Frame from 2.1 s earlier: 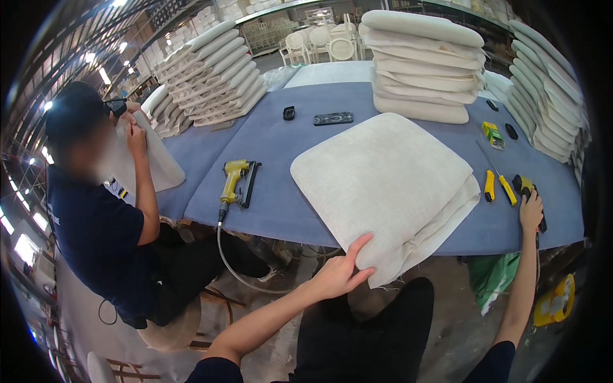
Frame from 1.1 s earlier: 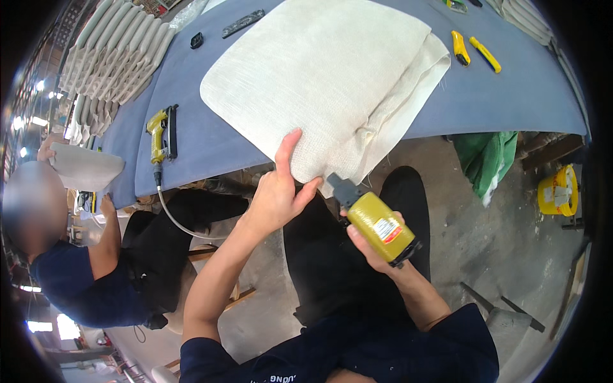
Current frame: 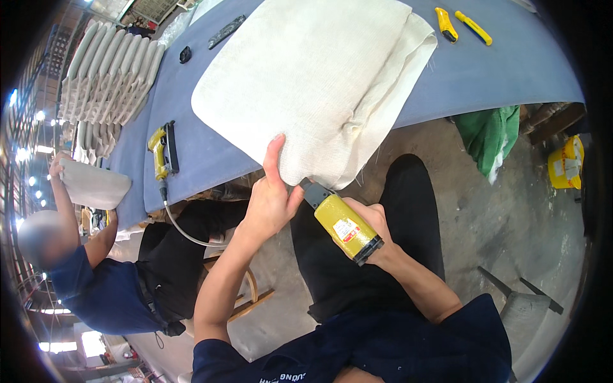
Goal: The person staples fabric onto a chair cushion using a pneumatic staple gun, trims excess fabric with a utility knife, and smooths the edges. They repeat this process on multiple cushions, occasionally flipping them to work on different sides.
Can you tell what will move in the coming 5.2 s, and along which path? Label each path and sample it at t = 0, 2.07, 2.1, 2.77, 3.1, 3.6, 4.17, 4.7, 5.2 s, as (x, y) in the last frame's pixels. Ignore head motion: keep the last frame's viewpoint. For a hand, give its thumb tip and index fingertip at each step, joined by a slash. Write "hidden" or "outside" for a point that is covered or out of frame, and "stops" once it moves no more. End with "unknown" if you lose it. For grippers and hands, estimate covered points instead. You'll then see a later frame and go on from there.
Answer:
yellow pneumatic staple gun with orange connector: (343, 225) (508, 36) stops
long yellow and blue screwdriver: (461, 17) (467, 123) (462, 124) (463, 147) (406, 42) (395, 15) (386, 22) (378, 14) outside
off-white fabric-covered chair cushion: (311, 81) (298, 76) stops
left hand: (297, 186)/(269, 136) (312, 142)/(291, 94) (312, 143)/(291, 94) (310, 147)/(292, 96) (314, 148)/(299, 95) (311, 142)/(294, 93) (313, 142)/(295, 93) (326, 141)/(294, 95) (337, 132)/(300, 92)
right hand: (332, 232)/(332, 209) (568, 114)/(544, 118) (561, 110)/(536, 114) (554, 165)/(521, 154) outside outside outside outside outside

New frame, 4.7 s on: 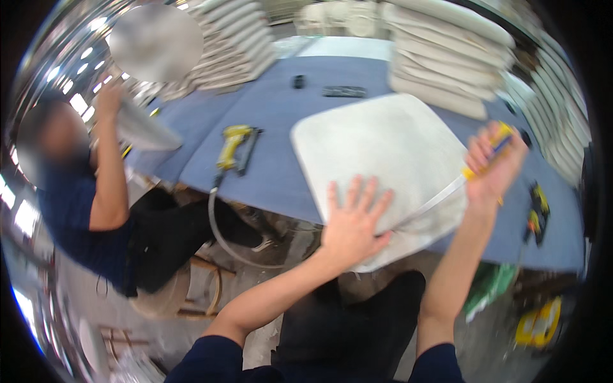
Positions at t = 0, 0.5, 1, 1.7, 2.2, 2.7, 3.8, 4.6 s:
long yellow and blue screwdriver: (470, 171) (474, 160) (438, 138) (428, 157) (425, 159) stops
left hand: (387, 235)/(390, 192) (398, 233)/(395, 192) stops
right hand: (513, 130)/(496, 135) (502, 116)/(493, 127) (442, 93)/(435, 104) (417, 114)/(417, 130) (415, 114)/(415, 132) stops

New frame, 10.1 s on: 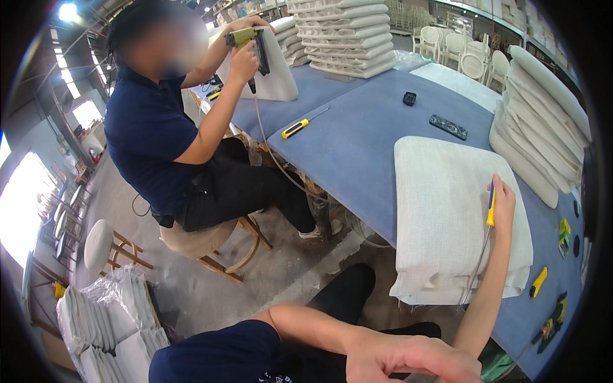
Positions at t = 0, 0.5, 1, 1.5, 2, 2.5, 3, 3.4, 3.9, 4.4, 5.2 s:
long yellow and blue screwdriver: (490, 222) (489, 222) (480, 260) hidden (544, 292) stops
off-white fabric-covered chair cushion: (459, 217) (459, 217) (459, 217) (459, 217) (459, 217) (461, 239) (458, 241) (455, 239) (454, 224) (457, 231) (455, 241)
left hand: outside outside/(475, 371) (326, 319)/(344, 315) (333, 315)/(343, 317) (384, 262)/(394, 231) (412, 262)/(418, 231) (405, 257)/(413, 228) (404, 278)/(403, 226) (390, 293)/(396, 270) (418, 262)/(410, 223) (397, 296)/(403, 246)
right hand: (496, 173)/(491, 192) (493, 175)/(488, 193) (513, 216)/(499, 221) unknown

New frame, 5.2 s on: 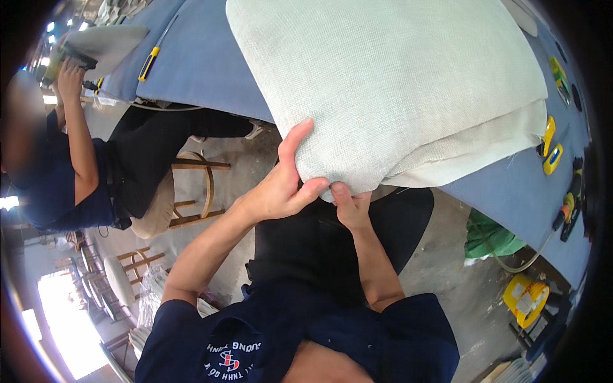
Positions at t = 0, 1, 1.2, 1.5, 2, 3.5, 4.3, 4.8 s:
yellow pneumatic staple gun with orange connector: (572, 203) (572, 203) (572, 203) (570, 190) (482, 284) (579, 200) (565, 230) (565, 230)
off-white fabric-covered chair cushion: (383, 81) (386, 59) (396, 57) (391, 46) (389, 68) (392, 56) (389, 64) (381, 65)
left hand: (325, 188)/(296, 119) (315, 155)/(307, 119) (325, 152)/(321, 117) (338, 158)/(334, 119) (330, 161)/(328, 116) (317, 172)/(328, 112) (300, 142)/(340, 93) (323, 159)/(343, 168)
right hand: (331, 187)/(332, 161) (357, 206)/(362, 201) (563, 173)/(574, 174) (562, 193)/(575, 188) (459, 274)/(475, 257) (568, 196)/(575, 200) (335, 168)/(320, 180) (329, 168)/(312, 181)

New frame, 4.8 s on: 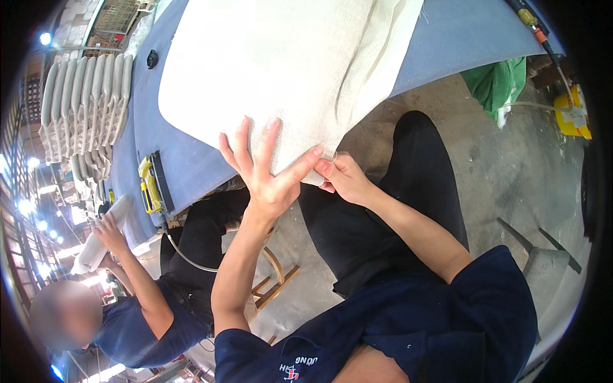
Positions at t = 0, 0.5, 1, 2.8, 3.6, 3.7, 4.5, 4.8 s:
yellow pneumatic staple gun with orange connector: hidden hidden hidden (432, 153) (354, 189) (349, 183) (407, 173) (396, 183)
off-white fabric-covered chair cushion: (283, 62) (286, 69) (287, 78) (277, 62) (289, 57) (291, 50) (283, 58) (283, 58)
left hand: (304, 160)/(319, 153) (281, 177)/(242, 137) (297, 169)/(263, 118) (300, 159)/(266, 109) (285, 171)/(262, 109) (283, 171)/(259, 109) (241, 106)/(220, 68) (266, 67)/(254, 39)
right hand: (316, 163)/(317, 183) (321, 173)/(320, 195) (321, 175)/(320, 196) (414, 174)/(402, 175) (337, 209)/(338, 183) (335, 206)/(337, 180) (388, 206)/(389, 195) (369, 213)/(375, 188)

